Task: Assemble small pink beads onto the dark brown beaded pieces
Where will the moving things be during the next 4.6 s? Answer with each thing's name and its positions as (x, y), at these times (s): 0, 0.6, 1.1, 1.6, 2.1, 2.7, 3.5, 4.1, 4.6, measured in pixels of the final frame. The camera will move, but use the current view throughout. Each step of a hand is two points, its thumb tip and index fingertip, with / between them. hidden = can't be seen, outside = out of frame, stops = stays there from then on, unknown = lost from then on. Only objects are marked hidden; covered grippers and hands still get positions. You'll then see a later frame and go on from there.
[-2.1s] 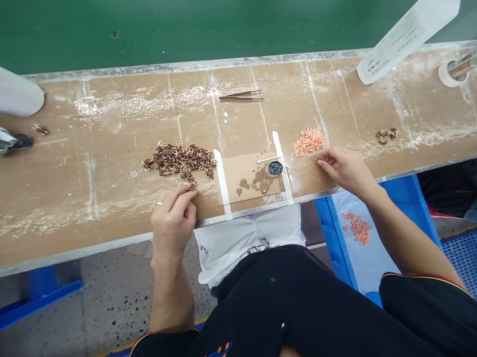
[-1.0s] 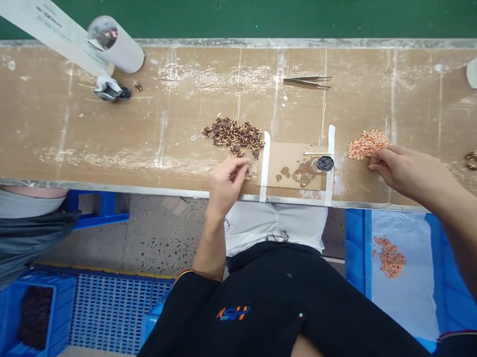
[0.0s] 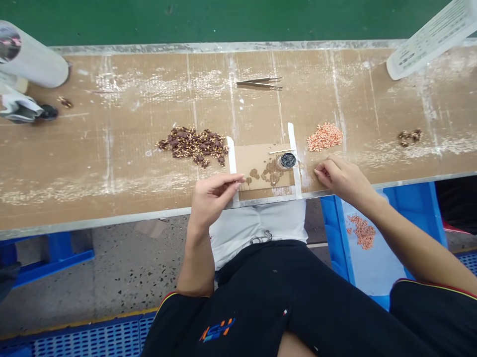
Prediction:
dark brown beaded piece: (244, 179) (229, 170) (222, 175) (224, 175) (223, 176) (224, 177) (247, 195) stops
small pink bead: (315, 171) (308, 162) (302, 154) (293, 154) (292, 154) (293, 152) (252, 196) hidden hidden
left hand: (240, 182)/(244, 178) (228, 171)/(229, 161) (223, 177)/(223, 168) (224, 177)/(225, 169) (224, 180)/(226, 170) (225, 180)/(225, 171) (251, 201)/(247, 191) (255, 201)/(252, 193) (253, 199)/(248, 193)
right hand: (317, 170)/(320, 178) (321, 170)/(324, 173) (307, 158)/(307, 162) (299, 151)/(296, 159) (298, 150)/(297, 159) (300, 152)/(301, 157) (254, 194)/(256, 205) stops

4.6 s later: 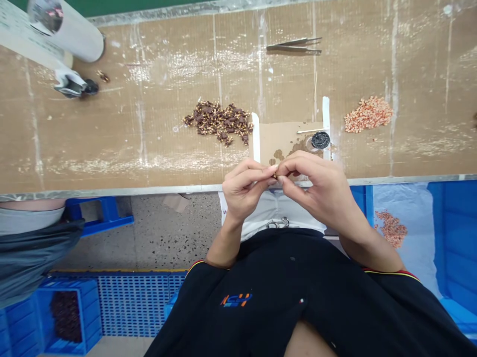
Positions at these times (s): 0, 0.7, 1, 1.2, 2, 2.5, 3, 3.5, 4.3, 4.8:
dark brown beaded piece: (275, 175) (271, 170) (272, 172) (273, 170) (273, 169) (268, 169) (272, 170) (270, 172) (328, 162) outside
left hand: (278, 179)/(277, 170) (273, 174)/(268, 167) (276, 178)/(272, 170) (273, 175)/(272, 171) (274, 173)/(269, 167) (272, 172)/(265, 168) (276, 174)/(267, 170) (274, 175)/(266, 171) (230, 149)/(231, 142) (229, 142)/(230, 145)
right hand: (281, 176)/(281, 186) (277, 172)/(273, 175) (271, 174)/(277, 180) (267, 175)/(278, 179) (266, 173)/(282, 183) (259, 175)/(279, 183) (264, 175)/(281, 183) (264, 174)/(280, 183) (329, 160)/(333, 173) (475, 126)/outside

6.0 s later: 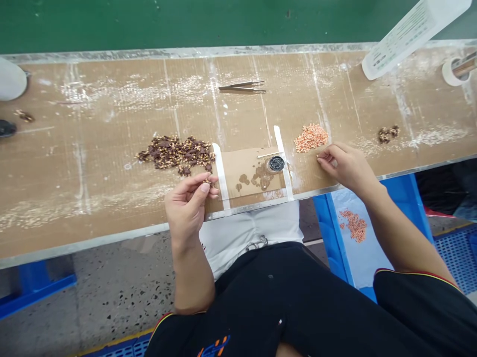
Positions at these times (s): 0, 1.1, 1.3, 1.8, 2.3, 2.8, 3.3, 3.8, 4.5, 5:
small pink bead: hidden hidden hidden hidden (311, 161) (311, 163) (315, 165) (319, 168) (321, 166) (284, 161)
right hand: (320, 158)/(322, 162) (318, 151)/(322, 162) (316, 152)/(321, 162) (319, 152)/(317, 158) (315, 161)/(317, 166) (315, 165)/(315, 167) (310, 162)/(313, 168) (322, 166)/(325, 171) (327, 166)/(329, 170) (292, 158)/(293, 166)

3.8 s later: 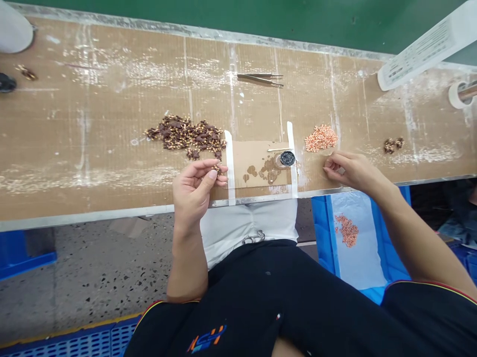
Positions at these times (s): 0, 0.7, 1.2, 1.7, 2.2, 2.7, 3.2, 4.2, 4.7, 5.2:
dark brown beaded piece: (218, 170) (219, 171) (218, 173) (219, 173) (220, 174) (221, 176) (244, 190) (264, 197) (263, 199) (262, 200)
small pink bead: (324, 169) (327, 168) (294, 156) (290, 160) (289, 159) (290, 157) (268, 191) (269, 198) hidden hidden
left hand: (219, 169)/(215, 163) (220, 172)/(214, 165) (220, 175)/(217, 166) (223, 175)/(218, 167) (224, 177)/(219, 168) (227, 179)/(221, 170) (249, 195)/(245, 184) (269, 206)/(267, 193) stops
right hand: (327, 167)/(330, 173) (333, 168)/(334, 173) (303, 155)/(303, 162) (298, 157)/(297, 165) (297, 158)/(298, 168) (300, 156)/(302, 164) (269, 196)/(282, 202) (268, 197)/(274, 206) (257, 200)/(269, 208) (258, 202)/(268, 206)

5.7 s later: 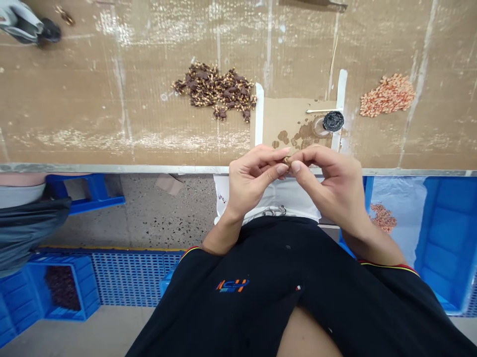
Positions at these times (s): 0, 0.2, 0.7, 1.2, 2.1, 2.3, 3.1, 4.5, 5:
dark brown beaded piece: hidden hidden hidden hidden hidden hidden hidden (222, 128) (243, 123)
left hand: (293, 169)/(289, 155) (294, 172)/(289, 156) (285, 165)/(278, 153) (287, 166)/(281, 161) (284, 165)/(275, 164) (284, 163)/(274, 161) (284, 164)/(276, 163) (226, 133)/(223, 125) (247, 122)/(243, 119)
right hand: (288, 163)/(289, 175) (291, 168)/(280, 174) (289, 159)/(284, 166) (278, 166)/(289, 173) (275, 164)/(287, 176) (276, 164)/(287, 174) (282, 162)/(290, 175) (396, 114)/(397, 117) (392, 117)/(385, 123)

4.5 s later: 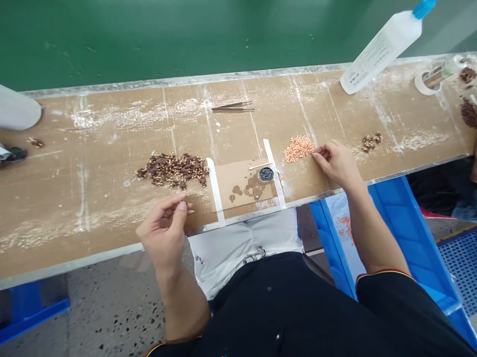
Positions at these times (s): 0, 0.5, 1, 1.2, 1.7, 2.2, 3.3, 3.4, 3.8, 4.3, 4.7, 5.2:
dark brown beaded piece: (183, 200) (201, 191) (201, 192) (200, 193) (199, 194) (199, 196) (191, 197) stops
left hand: (187, 203)/(184, 198) (204, 190)/(201, 187) (204, 193)/(201, 190) (203, 194)/(201, 191) (201, 194)/(200, 192) (201, 196)/(200, 191) (193, 195)/(188, 187) (192, 195)/(189, 187) (191, 196)/(189, 188) (192, 197)/(189, 188) stops
right hand: (314, 156)/(315, 158) (311, 159)/(309, 162) (310, 164)/(310, 167) (308, 163)/(309, 168) (312, 171)/(310, 175) (308, 169)/(311, 171) (307, 170)/(312, 174) (308, 172)/(310, 175) (306, 170)/(308, 171) (303, 172)/(307, 174) (305, 172)/(310, 175) (310, 174)/(312, 176)

